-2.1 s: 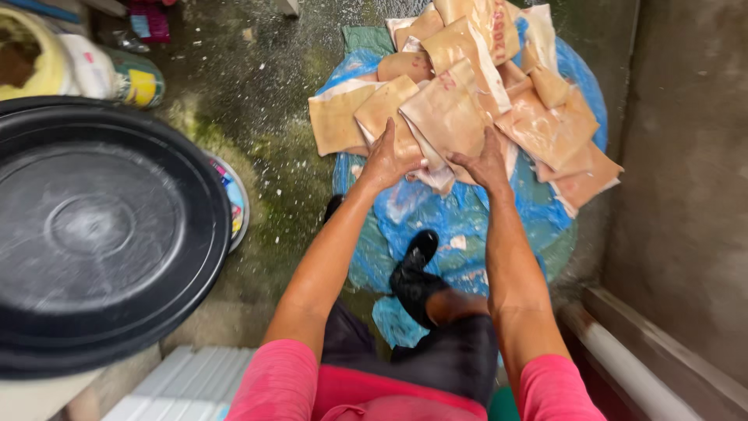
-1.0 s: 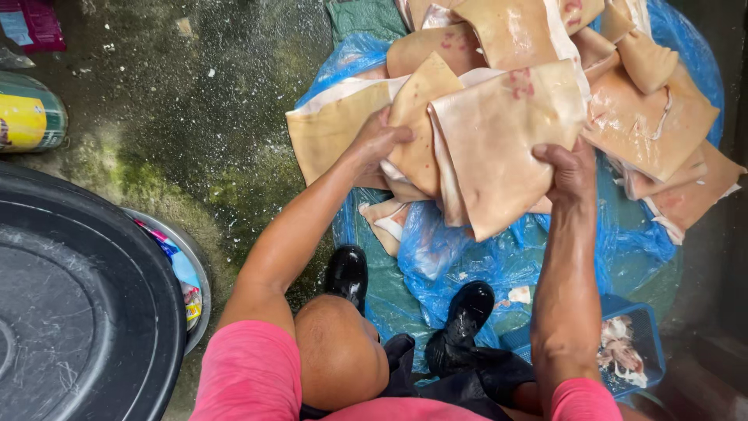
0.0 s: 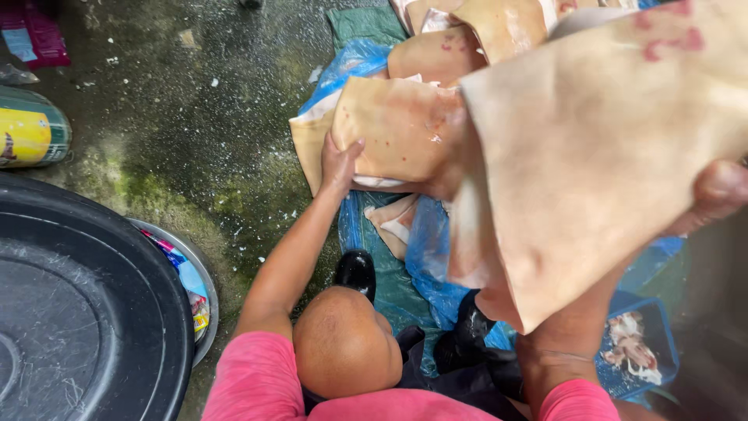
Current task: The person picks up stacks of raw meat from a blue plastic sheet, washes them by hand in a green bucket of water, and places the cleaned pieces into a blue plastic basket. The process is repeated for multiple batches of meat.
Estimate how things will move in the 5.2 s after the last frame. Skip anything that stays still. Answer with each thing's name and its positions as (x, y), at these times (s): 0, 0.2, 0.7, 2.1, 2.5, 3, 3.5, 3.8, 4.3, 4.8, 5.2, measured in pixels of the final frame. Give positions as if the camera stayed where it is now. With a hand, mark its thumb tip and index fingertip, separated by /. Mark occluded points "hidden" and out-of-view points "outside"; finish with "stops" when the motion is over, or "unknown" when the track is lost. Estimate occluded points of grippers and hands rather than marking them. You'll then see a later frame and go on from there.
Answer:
pork skin stack with red 22 stamp: (596, 152) (463, 129) (410, 131) (403, 183) (401, 184) (401, 181) (439, 159) (529, 224) outside outside outside
left hand: (364, 142)/(347, 124) (340, 133)/(329, 128) (338, 133)/(301, 136) (379, 169)/(371, 149) (377, 155)/(370, 127) (376, 180)/(371, 135) (417, 198)/(404, 101) outside/(629, 190) outside outside outside
right hand: (604, 151)/(644, 108) (475, 124)/(499, 92) (446, 136)/(452, 128) (452, 221)/(425, 203) (439, 215)/(418, 202) (464, 198)/(441, 176) (601, 213)/(525, 153) outside/(705, 269) outside outside outside

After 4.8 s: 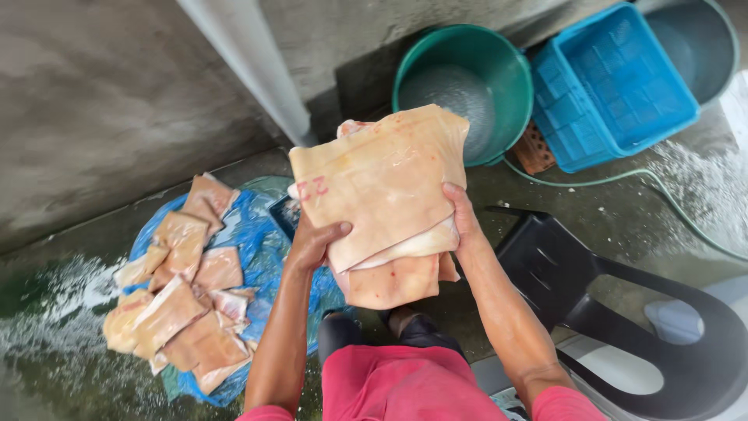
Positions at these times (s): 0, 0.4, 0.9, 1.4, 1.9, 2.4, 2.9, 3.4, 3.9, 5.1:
pork skin stack with red 22 stamp: (383, 199) (492, 131) (523, 87) (497, 92) (504, 98) (476, 107) (476, 107) (476, 107) hidden hidden
fatty pork piece: (131, 302) (131, 302) (131, 302) (131, 302) (131, 302) (131, 302) (131, 302) (131, 302) (131, 302) (205, 308)
left hand: (348, 229)/(334, 183) (482, 120)/(464, 86) (530, 61)/(513, 41) (499, 68)/(475, 61) (494, 81)/(468, 64) (507, 61)/(487, 25) (404, 93)/(357, 73) (256, 284)/(207, 310) (229, 379)/(205, 400) (233, 302)/(210, 297)
right hand: (445, 186)/(422, 179) (570, 111)/(544, 105) (587, 67)/(567, 69) (544, 72)/(527, 79) (540, 75)/(541, 86) (523, 48)/(542, 37) (402, 77)/(403, 48) (246, 279)/(238, 242) (228, 348)/(224, 318) (220, 258)/(221, 259)

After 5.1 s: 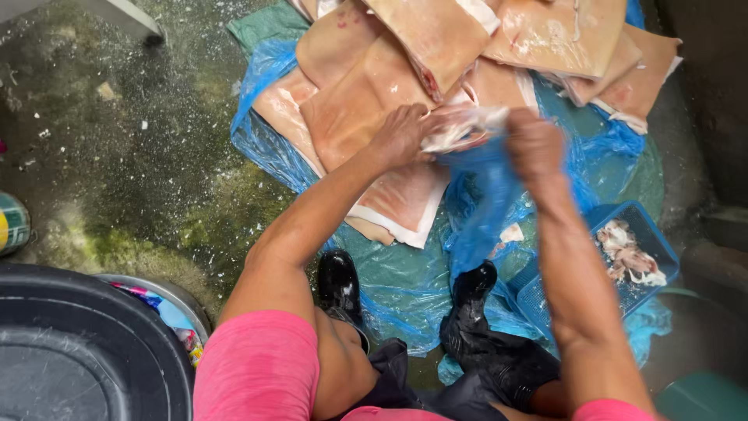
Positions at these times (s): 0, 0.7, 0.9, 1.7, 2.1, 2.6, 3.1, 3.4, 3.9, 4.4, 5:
stack of orange pork skin slabs: (362, 108) (362, 108) (362, 108) (372, 82) (377, 106) (377, 60) (386, 152) (398, 165) (404, 162) (382, 172) (356, 218)
fatty pork piece: (462, 129) (488, 131) (492, 116) (406, 147) (399, 155) (399, 155) hidden hidden hidden hidden hidden
left hand: (432, 158)/(447, 119) (454, 109)/(455, 70) (470, 83)/(462, 73) (374, 132)/(353, 113) (361, 122)/(343, 97) (342, 74)/(338, 62) (371, 164)/(354, 129) (392, 172)/(386, 148) (396, 169)/(386, 141) (376, 182)/(380, 155) (360, 320)/(366, 218)
right hand: (520, 129)/(516, 130) (513, 142)/(506, 157) (513, 137)/(508, 149) (438, 169)/(450, 172) (443, 167)/(437, 169) (440, 166)/(439, 159) (450, 175)/(434, 172) (450, 180)/(436, 166) (447, 181)/(441, 156) (433, 187)/(430, 160) (489, 298)/(468, 206)

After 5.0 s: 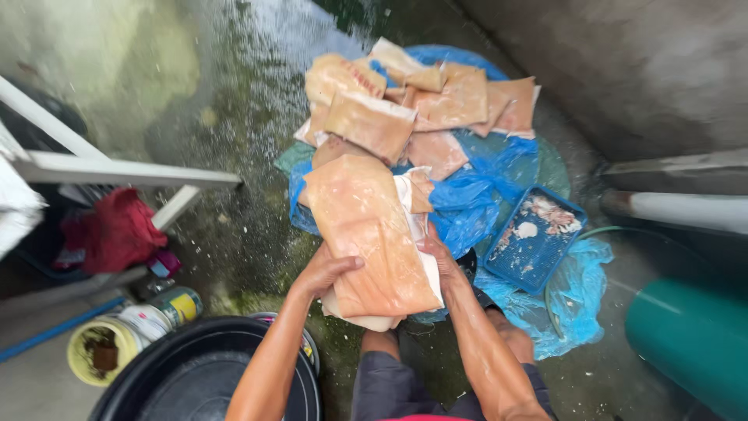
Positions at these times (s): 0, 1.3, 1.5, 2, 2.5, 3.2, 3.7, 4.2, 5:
stack of orange pork skin slabs: (372, 236) outside outside outside outside (735, 413) (735, 413) (735, 413) hidden
left hand: (360, 258)/(359, 224) outside outside outside outside outside (731, 326)/(747, 287) (527, 243)/(514, 201) (443, 164)/(425, 146)
right hand: (417, 242)/(410, 208) outside outside outside outside outside (742, 323)/outside (545, 240)/(560, 214) (451, 149)/(473, 134)

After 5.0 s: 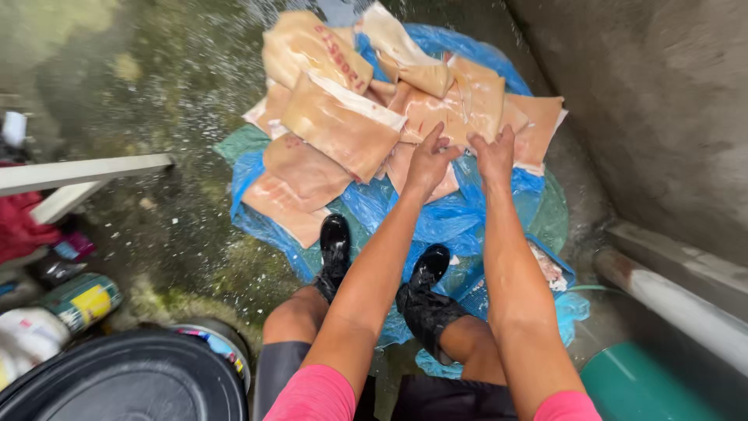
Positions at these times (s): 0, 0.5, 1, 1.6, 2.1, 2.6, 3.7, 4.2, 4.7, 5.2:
stack of tan pork skin slabs: (456, 105) (471, 118) (463, 164) (463, 171) (451, 191) (456, 166) (456, 169) (465, 168) (456, 175) (444, 175)
square pink pork skin slab: (511, 119) (511, 119) (511, 119) (511, 124) (462, 148) (450, 154) hidden hidden hidden hidden
rectangular pink pork skin slab: (535, 129) (535, 129) (535, 129) (535, 129) (535, 129) (540, 130) (450, 165) (458, 165) hidden hidden
small pork skin slab: hidden hidden hidden hidden (495, 84) (495, 84) (486, 97) (497, 105) (442, 164) (434, 168)
folded pale pork skin strip: (403, 53) (403, 53) (403, 53) (403, 53) (403, 53) (403, 53) (403, 53) (403, 53) (403, 53) (418, 60)
left hand: (460, 149)/(440, 123) (439, 134)/(421, 137) (437, 161)/(425, 148) (443, 169)/(419, 155) (412, 165)/(423, 154) (444, 170)/(415, 167) (428, 169)/(414, 159) (439, 174)/(419, 162) (439, 170)/(426, 162) (431, 168)/(426, 162)
right hand: (472, 131)/(501, 117) (487, 117)/(506, 118) (482, 195)/(487, 203) (522, 141)/(527, 139) (484, 188)/(483, 184) (543, 144)/(525, 146) (505, 106)/(525, 102) (515, 94)/(522, 90) (469, 163)/(481, 163) (440, 85)/(445, 78)

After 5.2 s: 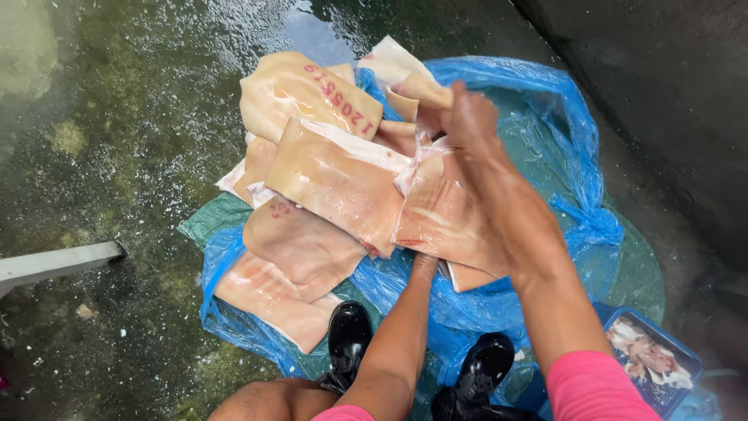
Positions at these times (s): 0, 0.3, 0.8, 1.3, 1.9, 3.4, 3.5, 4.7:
stack of tan pork skin slabs: (450, 216) (457, 216) (467, 205) (469, 211) (465, 212) outside outside hidden
small pork skin slab: (444, 213) (452, 213) (431, 196) (441, 197) (434, 191) hidden hidden hidden
folded pale pork skin strip: (411, 80) (500, 87) (493, 197) (504, 204) (499, 210) hidden hidden hidden
left hand: (440, 213)/(431, 204) (435, 210)/(433, 204) (415, 212)/(428, 200) (467, 239)/(449, 219) (448, 236)/(450, 221) outside/(629, 417) outside unknown
right hand: (447, 106)/(452, 97) (537, 94)/(536, 48) (503, 221)/(504, 193) (504, 202)/(503, 177) (507, 215)/(496, 192) outside outside unknown

